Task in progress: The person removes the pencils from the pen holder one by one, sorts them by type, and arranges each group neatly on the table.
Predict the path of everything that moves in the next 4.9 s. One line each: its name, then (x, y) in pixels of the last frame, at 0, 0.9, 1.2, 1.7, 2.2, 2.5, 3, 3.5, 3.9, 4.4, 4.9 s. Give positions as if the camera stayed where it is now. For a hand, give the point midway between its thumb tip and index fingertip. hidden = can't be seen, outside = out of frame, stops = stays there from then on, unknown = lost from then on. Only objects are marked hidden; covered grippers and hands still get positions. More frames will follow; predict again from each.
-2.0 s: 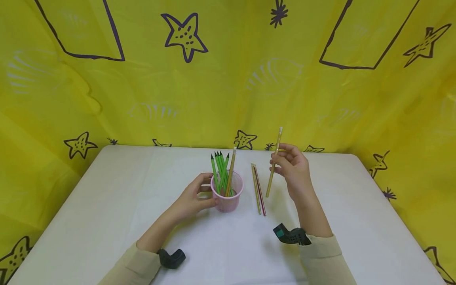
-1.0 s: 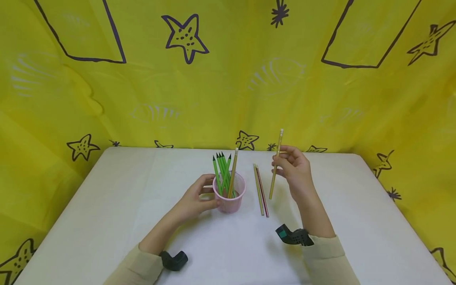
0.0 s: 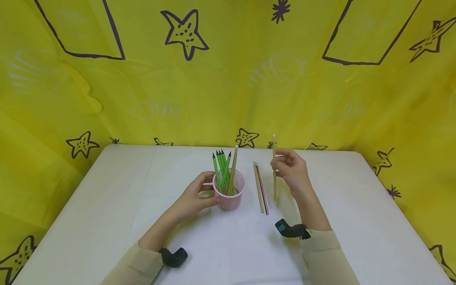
yellow pencil with eraser: (275, 167) (272, 172) (272, 174) (272, 181) (272, 182) (273, 184) (272, 185) (269, 187) (268, 187) (269, 205) (269, 205)
right hand: (277, 157) (274, 163) (274, 165) (274, 169) (274, 171) (274, 172) (273, 174) (271, 176) (270, 175) (256, 164) (244, 162)

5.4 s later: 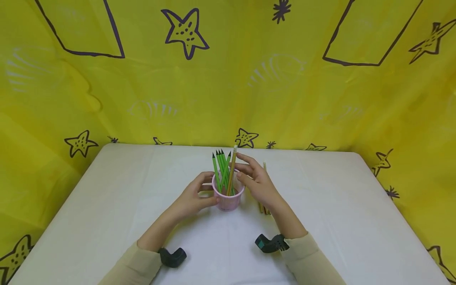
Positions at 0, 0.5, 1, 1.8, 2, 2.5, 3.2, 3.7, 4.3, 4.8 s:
yellow pencil with eraser: (232, 171) (241, 172) (244, 171) (255, 166) (258, 165) (264, 162) (276, 159) (284, 162) (283, 161) (279, 168)
right hand: (240, 164) (245, 165) (250, 162) (264, 153) (268, 151) (275, 148) (287, 145) (289, 145) (285, 150) (282, 152)

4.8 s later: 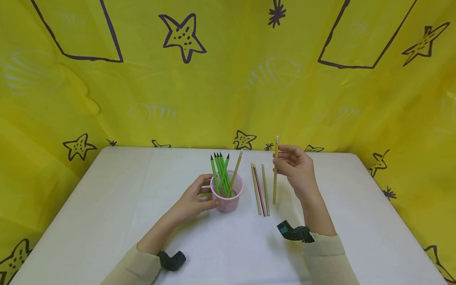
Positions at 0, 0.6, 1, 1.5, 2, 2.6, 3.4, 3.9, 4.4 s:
yellow pencil with eraser: (276, 169) (272, 174) (274, 178) (274, 183) (271, 188) (266, 190) (268, 203) stops
right hand: (279, 154) (277, 159) (277, 162) (279, 168) (275, 173) (275, 174) (266, 168) (250, 168) (241, 172)

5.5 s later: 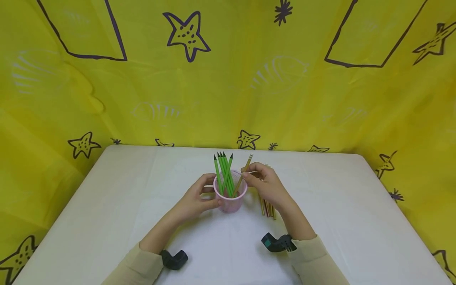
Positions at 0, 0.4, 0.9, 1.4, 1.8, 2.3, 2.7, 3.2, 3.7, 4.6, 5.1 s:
yellow pencil with eraser: (243, 175) (244, 174) (247, 170) (251, 168) (254, 166) (259, 164) (267, 162) (274, 159) (278, 158) (286, 161) (287, 166)
right hand: (246, 175) (249, 172) (252, 169) (256, 163) (261, 161) (267, 158) (277, 155) (285, 152) (289, 151) (293, 152) (293, 155)

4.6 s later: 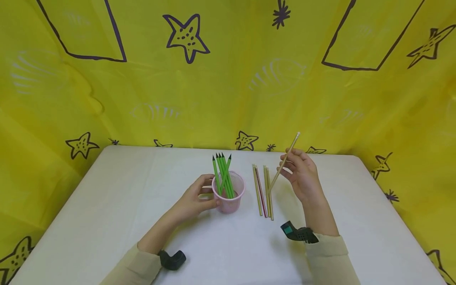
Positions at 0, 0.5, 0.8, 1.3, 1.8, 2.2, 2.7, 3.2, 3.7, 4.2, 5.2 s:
yellow pencil with eraser: (284, 162) (285, 166) (284, 169) (285, 172) (283, 175) (282, 179) (280, 186) (278, 191) (270, 178) stops
right hand: (291, 153) (291, 156) (289, 158) (289, 161) (288, 165) (285, 168) (283, 171) (280, 175) (279, 178) (257, 176) (236, 190)

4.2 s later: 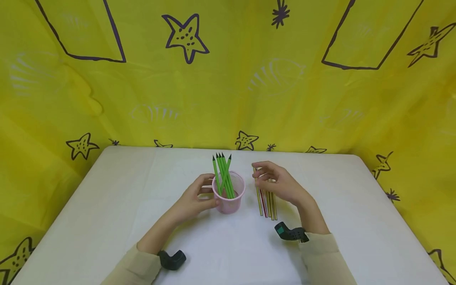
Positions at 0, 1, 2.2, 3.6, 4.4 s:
green pencil with black tip: (217, 174) (217, 174) (210, 174) (180, 166) (171, 175)
left hand: (222, 190) (216, 173) (214, 170) (185, 157) (176, 163)
right hand: (257, 176) (236, 190) stops

